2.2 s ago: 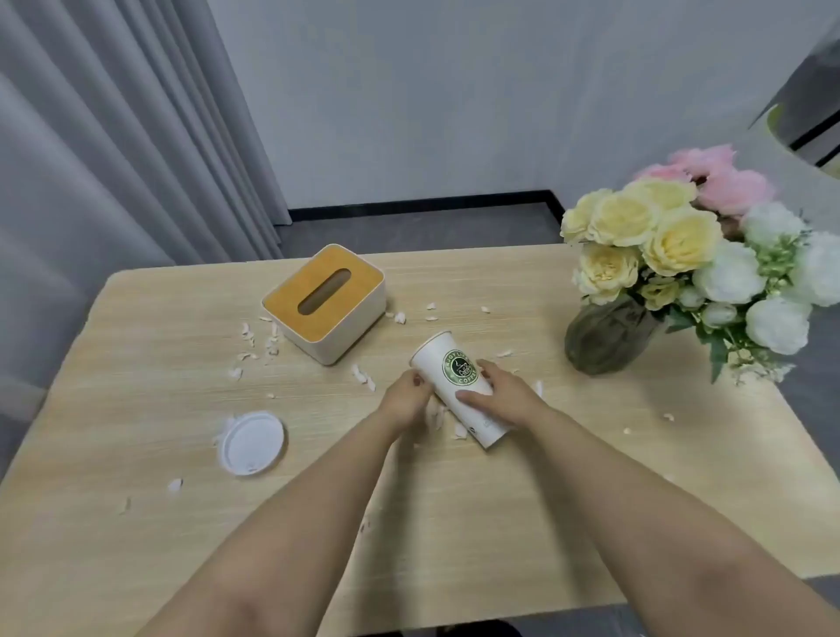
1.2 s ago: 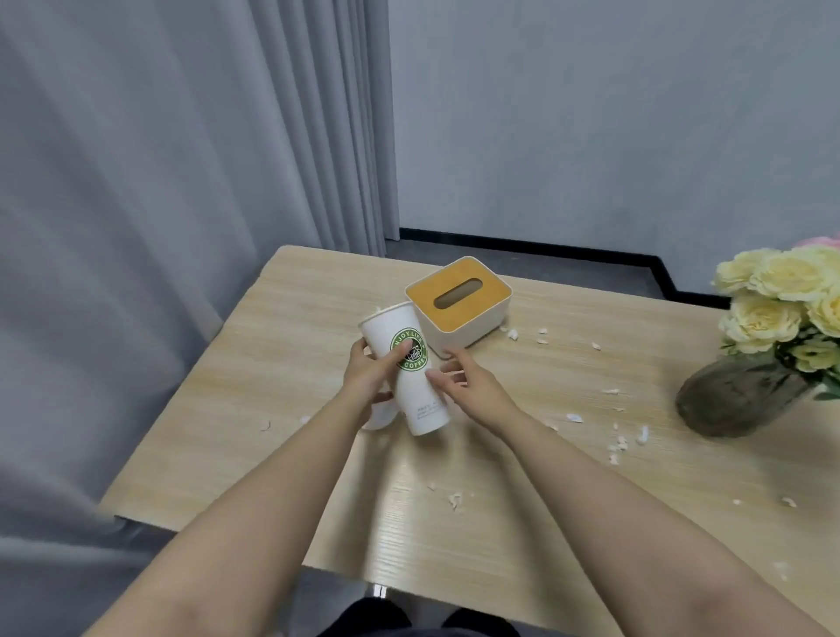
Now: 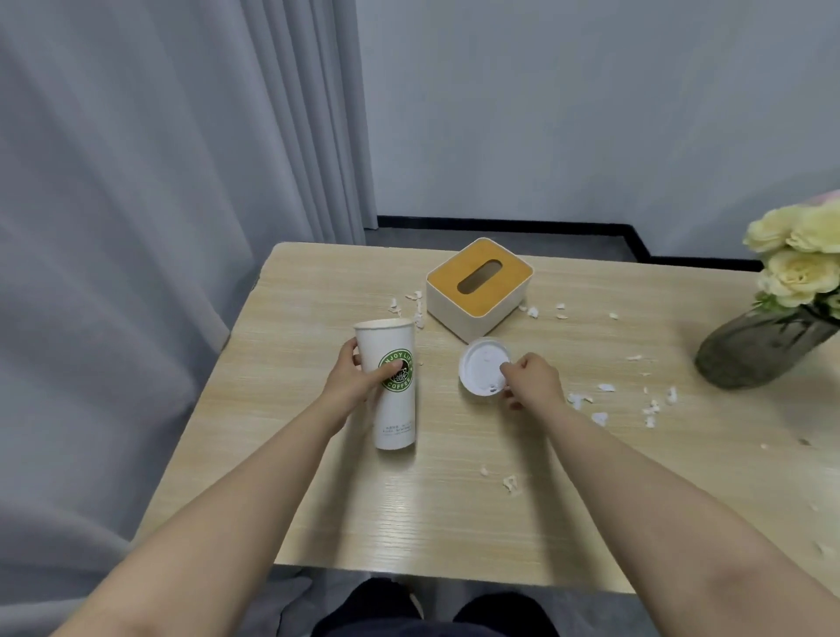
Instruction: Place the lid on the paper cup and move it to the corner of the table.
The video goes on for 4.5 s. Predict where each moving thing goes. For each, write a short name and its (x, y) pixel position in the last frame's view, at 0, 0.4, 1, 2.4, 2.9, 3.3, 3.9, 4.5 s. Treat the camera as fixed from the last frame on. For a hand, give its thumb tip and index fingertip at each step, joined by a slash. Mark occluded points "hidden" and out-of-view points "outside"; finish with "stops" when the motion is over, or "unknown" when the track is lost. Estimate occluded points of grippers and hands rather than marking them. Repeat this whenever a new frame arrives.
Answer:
white paper cup with green logo: (390, 384) (477, 372) (511, 358) (501, 377) (500, 375) (501, 389) (504, 395) (506, 394)
white plastic cup lid: (484, 368) (541, 314) (540, 301) (524, 327) (518, 329) (508, 345) stops
left hand: (401, 361)/(365, 337) (501, 363)/(473, 318) (540, 354)/(511, 302) (525, 384)/(496, 324) (520, 385)/(492, 322) (466, 320)/(463, 305) (505, 354)/(500, 317) (513, 352)/(495, 322)
right hand: (506, 368)/(513, 374) (555, 312)/(565, 302) (553, 303)/(545, 295) (519, 358)/(524, 311) (514, 364)/(518, 311) (504, 379)/(512, 319) (519, 352)/(516, 311) (513, 352)/(507, 317)

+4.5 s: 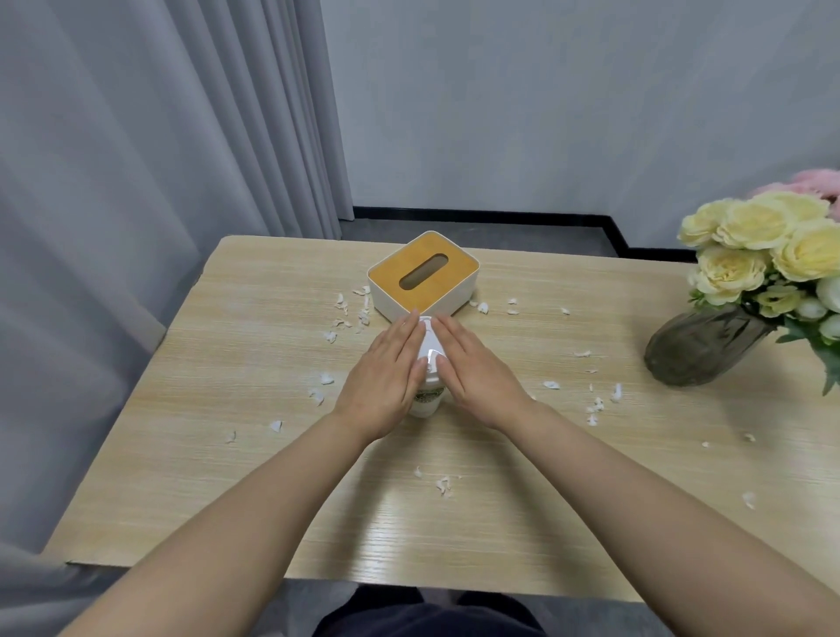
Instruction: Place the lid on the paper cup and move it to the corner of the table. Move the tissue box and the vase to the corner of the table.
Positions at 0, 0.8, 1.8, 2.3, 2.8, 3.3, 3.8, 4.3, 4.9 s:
white paper cup with green logo: (427, 397) (424, 395) (415, 385) (314, 313) (236, 240) (217, 221) stops
white plastic cup lid: (429, 344) (428, 346) (413, 338) (304, 262) (226, 191) (206, 176) (203, 186) stops
left hand: (427, 354)/(421, 321) (427, 355)/(423, 319) (393, 339)/(399, 327) (279, 266)/(287, 261) (202, 195)/(212, 197) (185, 177)/(199, 179) (180, 188)/(190, 189) (220, 227)/(215, 230) (375, 273)/(359, 259)
right hand: (436, 352)/(434, 316) (434, 355)/(432, 318) (420, 349)/(425, 321) (302, 268)/(306, 247) (215, 189)/(235, 174) (199, 172)/(217, 165) (203, 182)/(218, 175) (252, 210)/(277, 198) (427, 263)/(457, 238)

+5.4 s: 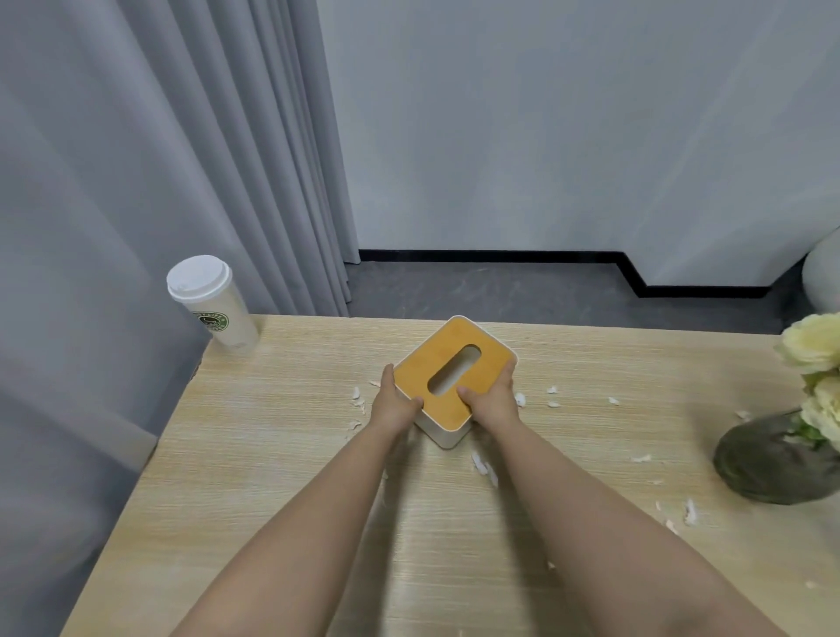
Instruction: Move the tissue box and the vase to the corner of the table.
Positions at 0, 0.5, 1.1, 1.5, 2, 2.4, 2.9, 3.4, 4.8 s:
white tissue box with orange top: (454, 380) (393, 337) (309, 330) (307, 329) (317, 338) stops
glass vase with flowers: (794, 440) (794, 440) (794, 440) (794, 440) (794, 440) (794, 440) (794, 440) (794, 440) (703, 388)
left hand: (422, 404)/(397, 372) (359, 368)/(330, 339) (275, 358)/(259, 334) (276, 351)/(254, 331) (278, 374)/(262, 340) (417, 420)/(394, 374) (644, 516)/(621, 455) (746, 518)/(711, 456) (692, 496)/(640, 415)
right hand: (457, 388)/(515, 358) (397, 345)/(447, 302) (313, 335)/(355, 294) (315, 332)/(355, 296) (344, 358)/(379, 329) (483, 400)/(509, 367) (719, 507)/(747, 480) (808, 517)/outside (671, 462)/(703, 431)

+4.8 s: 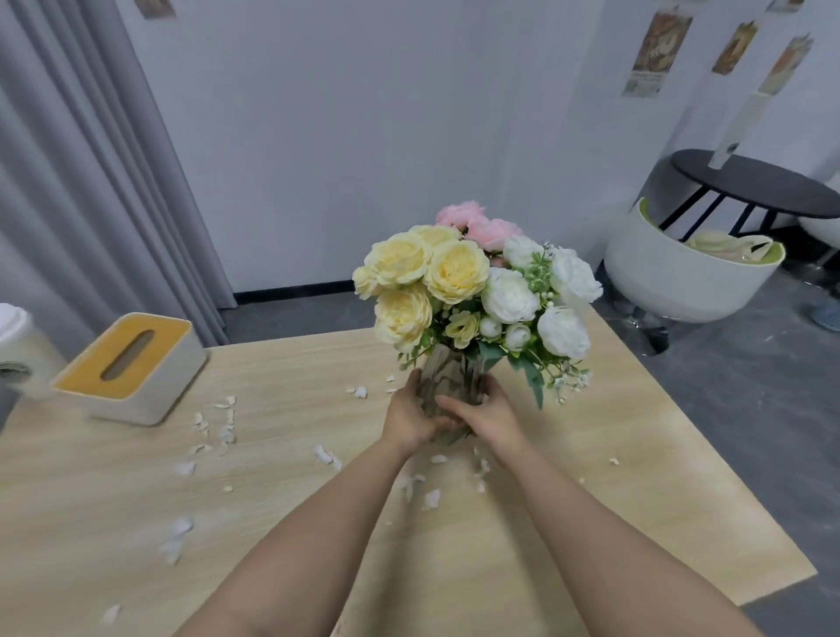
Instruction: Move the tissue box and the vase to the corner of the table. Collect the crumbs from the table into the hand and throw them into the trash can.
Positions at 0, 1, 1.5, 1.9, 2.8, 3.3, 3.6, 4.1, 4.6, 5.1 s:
glass vase with flowers: (457, 341) (93, 368) outside outside outside outside stops
bunch of white paper crumbs: (214, 427) (214, 427) (214, 427) (214, 427) (214, 427) (214, 427) (214, 427) (214, 427) (214, 427) (217, 409)
left hand: (459, 425)/(426, 374) (139, 450)/(96, 421) outside outside (13, 458)/outside (2, 476)/outside (23, 489)/(6, 477) (95, 490)/(128, 479) (119, 500)/(155, 486) (126, 505)/(164, 492)
right hand: (436, 401)/(465, 375) (84, 445)/(135, 400) outside outside/(15, 410) outside/(14, 419) outside/(39, 416) (66, 463)/(114, 421) (208, 439)/(218, 423) (223, 411)/(237, 398) (230, 401)/(229, 403)

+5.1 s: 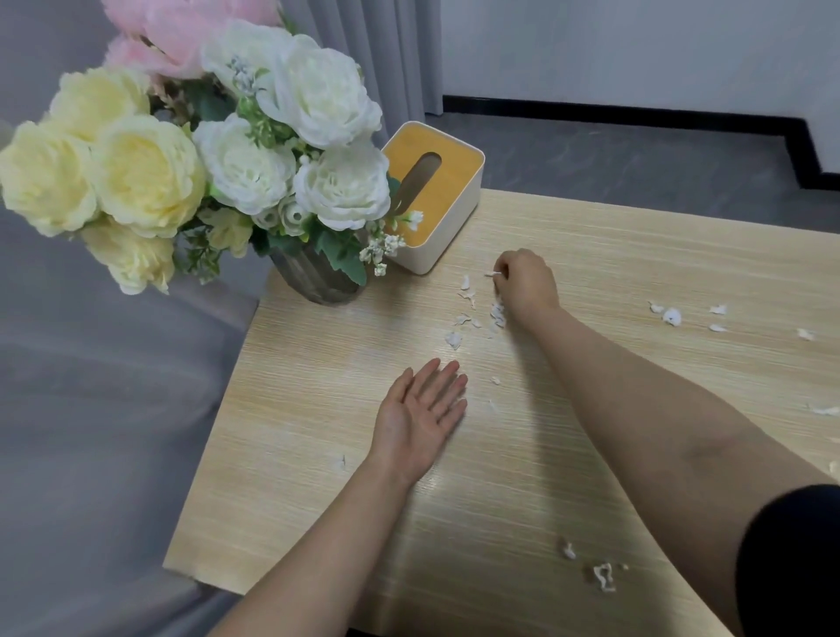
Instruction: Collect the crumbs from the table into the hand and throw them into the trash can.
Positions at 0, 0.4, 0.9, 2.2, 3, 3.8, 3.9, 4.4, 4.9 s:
bunch of white paper crumbs: (491, 278) (468, 302) (428, 435) (409, 437) (411, 451) (402, 441) (399, 441) (405, 438) (401, 455)
left hand: (417, 370)/(445, 364) (417, 363)/(449, 356) (435, 390)/(469, 374) (416, 394)/(449, 385) (420, 414)/(451, 400) (410, 411)/(438, 401) (408, 413)/(436, 400) (412, 411)/(439, 398) (415, 419)/(443, 408)
right hand: (505, 272)/(500, 272) (469, 303)/(467, 301) (430, 440)/(420, 422) (501, 328)/(495, 329) (415, 450)/(407, 428) (472, 301)/(472, 273) (471, 301)/(465, 277) (488, 302)/(479, 302) (411, 444)/(400, 438)

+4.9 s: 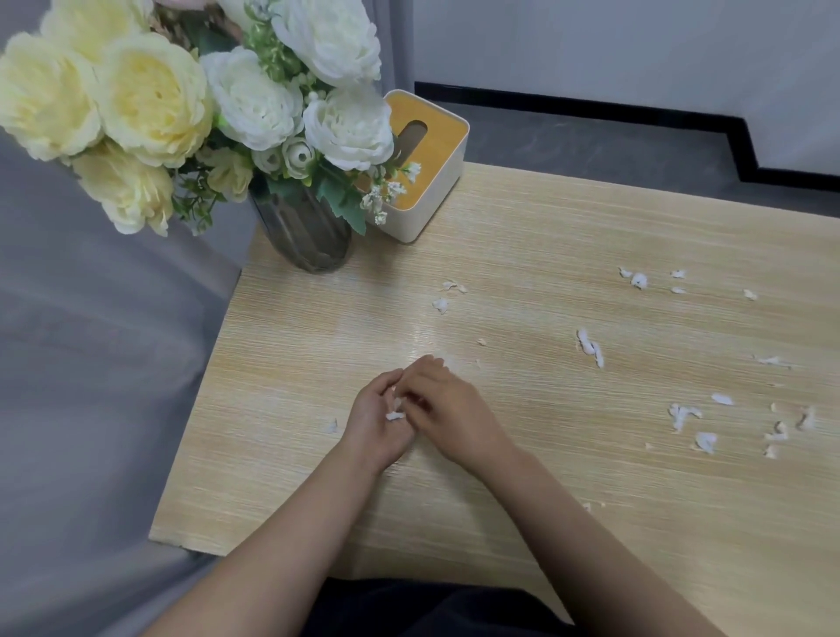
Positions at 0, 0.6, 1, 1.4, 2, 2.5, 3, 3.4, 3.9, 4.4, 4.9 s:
bunch of white paper crumbs: (395, 411) (395, 398) (385, 409) (384, 409) (396, 420) (384, 436) (367, 444) (356, 444) (343, 446) (338, 445) (335, 445)
left hand: (407, 378)/(434, 366) (402, 376)/(431, 367) (392, 383)/(422, 374) (391, 385)/(418, 376) (405, 396)/(423, 390) (393, 417)/(419, 408) (375, 421)/(406, 415) (366, 421)/(397, 417) (353, 422)/(384, 418) (349, 422)/(378, 414) (342, 424)/(373, 418)
right hand: (406, 398)/(395, 394) (441, 318)/(440, 303) (431, 305)/(453, 272) (437, 307)/(438, 307) (412, 384)/(408, 378) (412, 414)/(405, 405) (481, 363)/(483, 362) (486, 346)/(484, 349) (465, 348)/(460, 351) (362, 427)/(354, 414) (444, 380)/(438, 369)

